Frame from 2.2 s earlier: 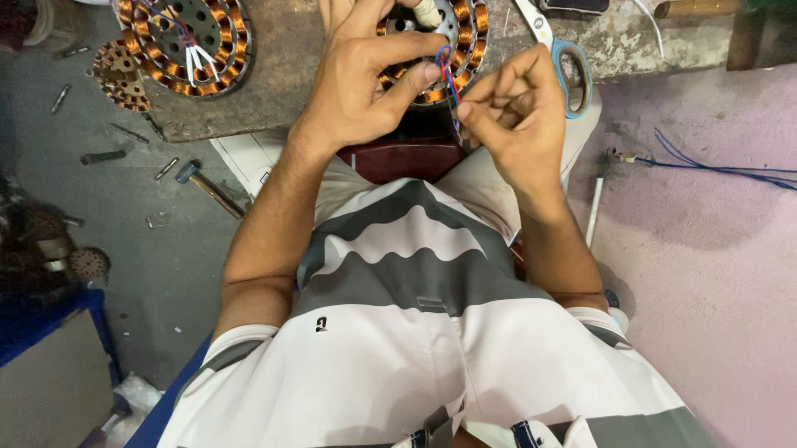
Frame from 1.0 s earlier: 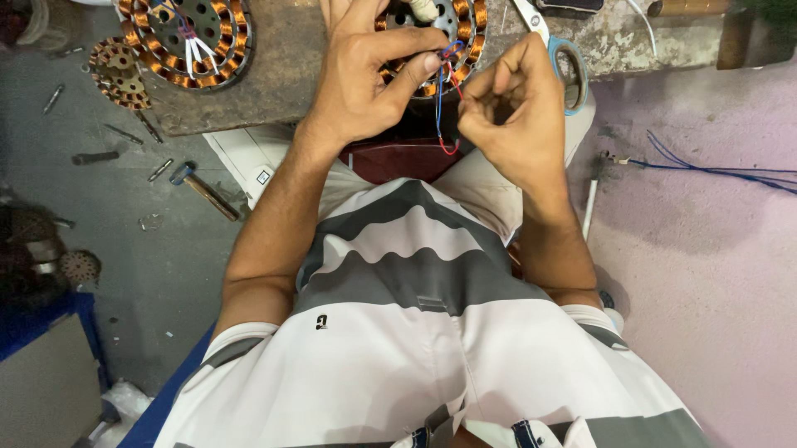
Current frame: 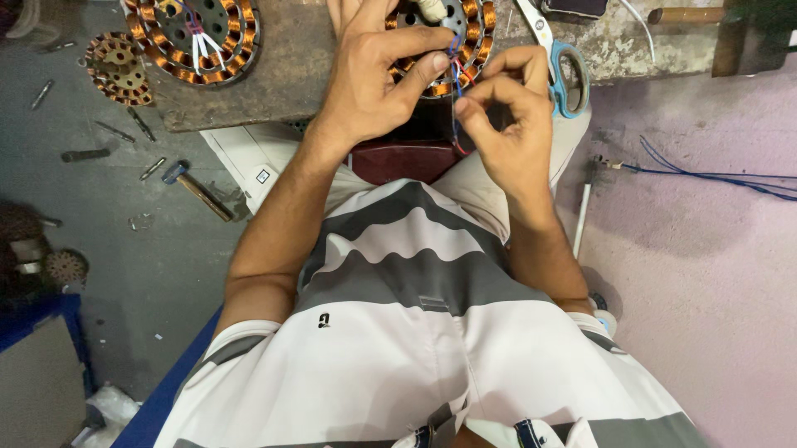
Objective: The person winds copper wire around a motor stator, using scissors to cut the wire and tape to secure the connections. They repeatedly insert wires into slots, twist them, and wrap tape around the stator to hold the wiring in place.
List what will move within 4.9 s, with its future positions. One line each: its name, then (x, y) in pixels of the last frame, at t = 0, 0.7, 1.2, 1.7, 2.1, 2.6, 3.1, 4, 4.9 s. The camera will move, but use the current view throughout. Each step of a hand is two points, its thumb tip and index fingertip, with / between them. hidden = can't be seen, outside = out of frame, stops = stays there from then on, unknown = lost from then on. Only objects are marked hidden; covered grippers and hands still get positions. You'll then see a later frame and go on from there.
left hand: (444, 62)/(445, 36) (443, 64)/(450, 40) (449, 63)/(451, 42) (447, 62)/(449, 44) (447, 61)/(449, 43) (449, 58)/(451, 42) (450, 38)/(429, 24) (422, 57)/(438, 41) (430, 55)/(440, 42)
right hand: (455, 109)/(467, 107) (456, 106)/(476, 109) (462, 124)/(481, 121) (446, 132)/(448, 96) (446, 118)/(449, 82) (474, 158)/(460, 142) outside (426, 104)/(440, 58) (454, 47)/(448, 41)

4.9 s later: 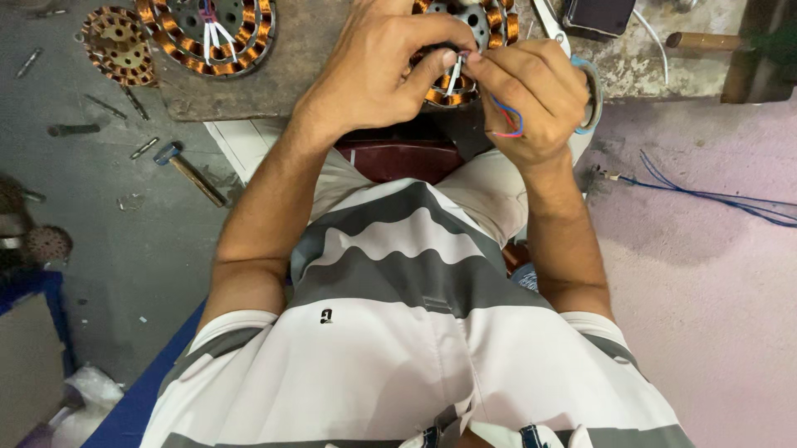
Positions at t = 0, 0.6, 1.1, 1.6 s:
left hand: (448, 62)/(459, 50) (435, 52)/(443, 34) (426, 51)/(429, 25) (436, 47)/(427, 11)
right hand: (474, 57)/(471, 51) (449, 86)/(471, 62) (442, 103)/(457, 65) (462, 86)/(473, 60)

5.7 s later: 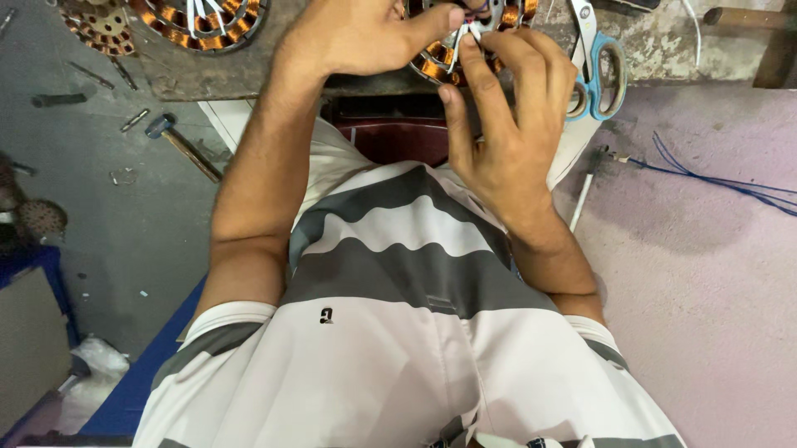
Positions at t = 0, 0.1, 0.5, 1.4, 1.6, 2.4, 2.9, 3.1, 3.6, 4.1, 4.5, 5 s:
copper-wound stator with lead wires: (473, 20) (472, 19) (469, 21) (446, 6) stops
left hand: (455, 13)/(446, 2) (457, 12)/outside (449, 7)/(438, 3) (513, 0)/outside (545, 49)/(560, 9) (521, 137)/(523, 103) (516, 130)/(506, 113) (512, 121)/(502, 107) (506, 79)/(494, 71) (515, 101)/(503, 82) (473, 42)/(467, 41) outside
right hand: (447, 86)/(461, 39) (445, 87)/(455, 51) (436, 93)/(466, 35) (501, 78)/(525, 32) (593, 53)/(629, 9) (533, 117)/(564, 100) (536, 95)/(547, 123) (575, 92)/(623, 105) (522, 102)/(542, 103) (516, 105)/(541, 91) (506, 105)/(523, 97) (574, 79)/(662, 48)

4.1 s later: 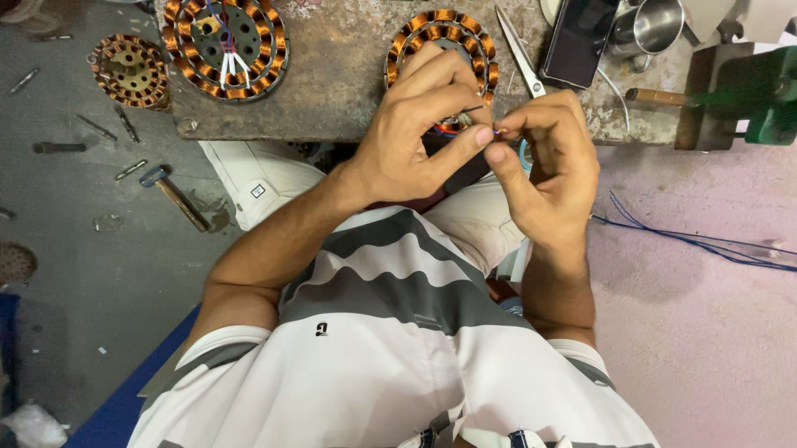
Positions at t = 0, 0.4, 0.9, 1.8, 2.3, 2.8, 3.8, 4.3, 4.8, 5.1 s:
copper-wound stator with lead wires: (441, 67) (441, 67) (441, 67) (441, 67) (441, 67) (441, 67) (441, 67) (428, 72) (230, 31) (238, 24)
left hand: (489, 138)/(480, 124) (459, 93)/(454, 94) (228, 43)/(162, 10) (278, 31)/(258, 9) (269, 37)/(248, 28) (244, 28)/(212, 24) unknown
right hand: (490, 142)/(508, 134) (482, 146)/(495, 140) (531, 126)/(587, 107) (287, 20)/(289, 10) (325, 21)/outside (277, 39)/(281, 29) (457, 155)/(553, 15) (404, 130)/outside (251, 92)/outside (263, 89)/outside

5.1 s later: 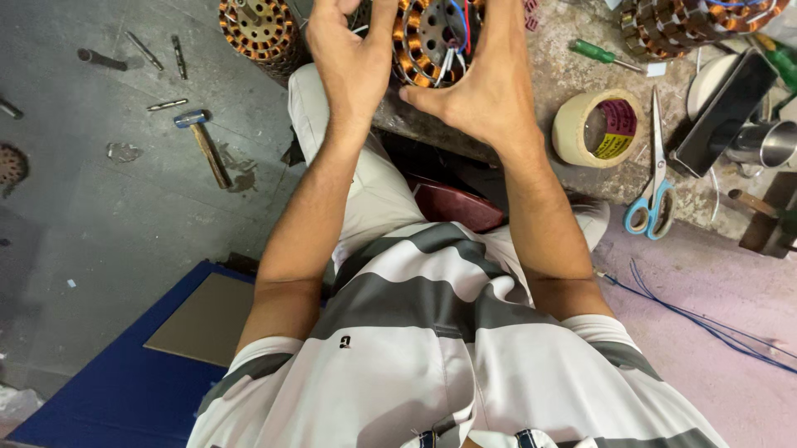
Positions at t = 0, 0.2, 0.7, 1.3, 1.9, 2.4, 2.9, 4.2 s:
copper-wound stator with lead wires: (445, 31) (453, 38) (497, 38) stops
copper-wound stator with lead wires: (735, 6) (739, 3) outside (761, 80) (676, 135) (660, 141) (660, 141) (633, 133)
left hand: outside outside (431, 146)/(414, 139) (567, 159)/(564, 125) (577, 89)/(582, 51) (711, 126)/(706, 111) (749, 155)/(731, 136) (623, 136)/(630, 129)
right hand: (416, 92)/outside (411, 98)/outside (704, 34)/outside (665, 116)/outside (604, 158)/(722, 101) (696, 133)/(714, 123) (663, 161)/(683, 146) (609, 173)/(656, 158)

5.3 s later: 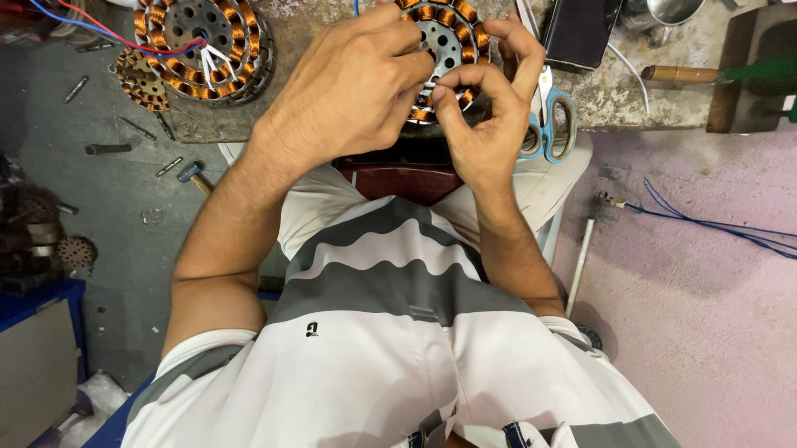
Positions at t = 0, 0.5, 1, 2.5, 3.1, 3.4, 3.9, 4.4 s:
left hand: (410, 89)/(404, 82) (407, 85)/(405, 80) (413, 93)/(418, 89) (418, 100)/(414, 94) (416, 93)/(415, 89) (414, 89)/(415, 85) (418, 92)/(419, 86) (419, 92)/(428, 85)
right hand: (436, 86)/(443, 82) (432, 97)/(439, 86) (435, 94)/(444, 90) (435, 95)/(443, 86) (446, 95)/(452, 84) (436, 88)/(448, 81) (436, 87)/(447, 79) (451, 89)/(466, 61)

